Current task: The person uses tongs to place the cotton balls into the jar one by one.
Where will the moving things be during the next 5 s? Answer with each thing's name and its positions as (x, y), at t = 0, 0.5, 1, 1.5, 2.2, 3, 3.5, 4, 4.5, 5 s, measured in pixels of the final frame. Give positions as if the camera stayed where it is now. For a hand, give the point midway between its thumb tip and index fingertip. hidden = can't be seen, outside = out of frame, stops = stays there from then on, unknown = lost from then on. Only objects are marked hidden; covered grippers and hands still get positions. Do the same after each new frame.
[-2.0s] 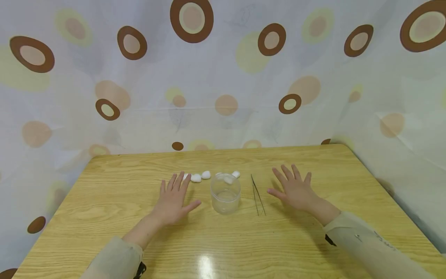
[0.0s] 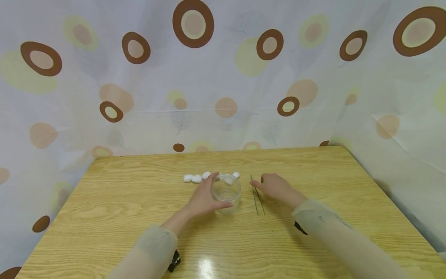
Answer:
metal tongs: (256, 195) (256, 195) (258, 194) (260, 184) (268, 172) (269, 171) (260, 170) (255, 166) (256, 165) (262, 168)
right hand: (260, 184) (257, 190) (261, 189) (262, 178) (269, 168) (268, 167) (260, 164) (255, 164) (256, 162) (262, 163)

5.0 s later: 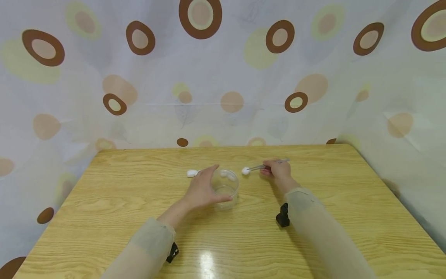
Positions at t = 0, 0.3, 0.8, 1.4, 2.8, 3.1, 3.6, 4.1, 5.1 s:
metal tongs: (268, 165) (273, 165) (272, 157) (254, 161) (256, 159) (260, 157) (258, 161) (252, 162) (256, 164)
white cotton ball: (246, 170) (250, 170) (246, 163) (229, 171) (220, 189) (218, 190) stops
right hand: (268, 160) (272, 160) (271, 153) (254, 157) (256, 154) (259, 152) (258, 157) (252, 160) (255, 161)

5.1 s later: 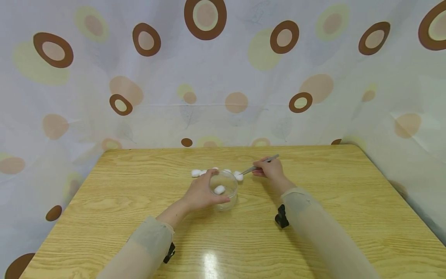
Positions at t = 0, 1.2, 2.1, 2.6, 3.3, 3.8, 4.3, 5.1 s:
clear plastic jar: (224, 191) (225, 191) (234, 188) (235, 189) (234, 190) (228, 193) (223, 196) (223, 196)
metal tongs: (260, 164) (277, 159) (263, 161) (261, 163) (264, 159) (258, 158) (249, 161) (244, 161)
white cotton ball: (220, 190) (221, 188) (230, 186) (230, 187) (229, 189) (223, 191) (218, 195) (219, 194)
white cotton ball: (238, 176) (252, 164) (238, 170) (237, 176) hidden hidden hidden hidden
left hand: (230, 182) (232, 182) (240, 179) (240, 179) (239, 181) (234, 184) (229, 188) (228, 188)
right hand: (259, 162) (275, 154) (262, 157) (260, 160) (263, 155) (257, 155) (249, 157) (243, 158)

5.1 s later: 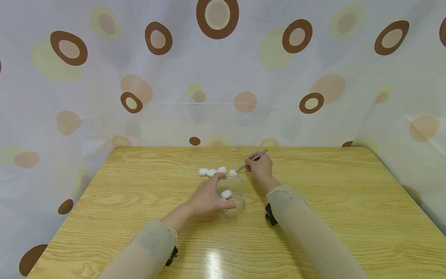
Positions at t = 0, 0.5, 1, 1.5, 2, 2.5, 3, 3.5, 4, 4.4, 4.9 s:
clear plastic jar: (231, 195) (231, 195) (233, 192) (238, 189) (241, 186) (242, 182) (239, 183) (236, 184) (217, 188) (209, 189) (209, 189)
metal tongs: (252, 161) (259, 161) (271, 160) (278, 158) (282, 154) (275, 157) (268, 162) (270, 158) (260, 159) (248, 159) (240, 160)
white cotton ball: (226, 194) (227, 194) (229, 192) (234, 188) (236, 185) (237, 182) (234, 183) (231, 184) (213, 188) (206, 188) (206, 188)
white cotton ball: hidden hidden hidden hidden hidden hidden hidden (232, 197) (215, 202) (208, 203) hidden
white cotton ball: (233, 173) (237, 171) (246, 165) (252, 162) (255, 158) (248, 166) (243, 177) (243, 193) (225, 198) (217, 198) (217, 198)
left hand: (236, 187) (237, 187) (240, 185) (244, 181) (247, 178) (248, 175) unknown
right hand: (251, 158) (260, 158) (271, 156) (277, 154) (282, 150) (276, 154) (271, 158) (273, 153) (259, 155) (249, 156) (240, 157)

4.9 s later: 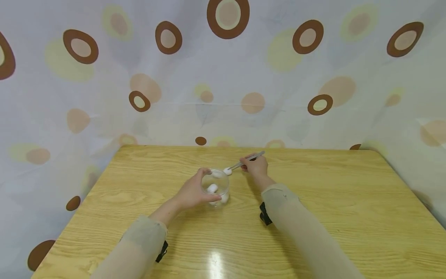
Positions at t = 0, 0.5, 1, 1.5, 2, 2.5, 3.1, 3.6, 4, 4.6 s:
clear plastic jar: (216, 189) (216, 188) (219, 189) (225, 188) (231, 188) (236, 187) (236, 188) (235, 189) (222, 190) (207, 188)
metal tongs: (247, 160) (249, 161) (260, 160) (272, 160) (277, 154) (269, 158) (265, 161) (267, 159) (263, 159) (242, 162)
white cotton ball: (213, 188) (212, 188) (215, 188) (222, 188) (227, 188) (232, 187) (232, 187) (231, 189) (219, 190) (205, 187)
white cotton ball: (224, 198) (224, 198) (227, 197) (234, 198) (239, 198) (244, 198) (245, 198) (243, 199) (230, 200) (216, 198)
white cotton ball: (228, 171) (228, 172) (237, 169) (248, 164) (251, 159) (242, 168) (239, 175) (238, 203) (226, 204) (212, 201)
left hand: (222, 181) (222, 181) (225, 181) (232, 182) (238, 181) (242, 181) (242, 181) (241, 182) (229, 183) (214, 182)
right hand: (247, 158) (249, 158) (260, 157) (272, 155) (277, 151) (270, 154) (265, 158) (269, 154) (263, 154) (243, 158)

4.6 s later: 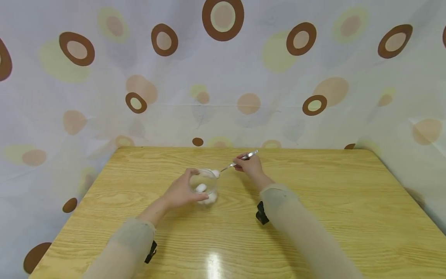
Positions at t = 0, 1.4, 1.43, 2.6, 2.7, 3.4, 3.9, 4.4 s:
clear plastic jar: (203, 188) (199, 187) (199, 187) (208, 186) (210, 186) (230, 184) (235, 184) (238, 183)
metal tongs: (238, 162) (246, 163) (247, 163) (277, 157) (278, 157) (279, 155) (269, 155) (264, 159)
white cotton ball: (201, 188) (196, 186) (196, 186) (204, 185) (206, 186) (226, 184) (230, 184) (234, 183)
white cotton ball: (213, 198) (207, 195) (207, 195) (216, 195) (218, 195) (238, 194) (242, 193) (245, 193)
white cotton ball: (208, 201) (203, 199) (203, 199) (212, 198) (214, 199) (234, 198) (237, 197) (241, 196)
white cotton ball: (215, 174) (226, 176) (227, 176) (252, 161) (254, 161) (254, 158) (245, 161) (239, 168)
white cotton ball: (207, 172) (217, 173) (218, 173) (252, 174) stops
left hand: (210, 182) (205, 180) (205, 180) (214, 179) (216, 179) (236, 178) (240, 177) (243, 176)
right hand: (239, 158) (247, 160) (248, 160) (275, 153) (277, 152) (278, 151) (269, 152) (263, 155)

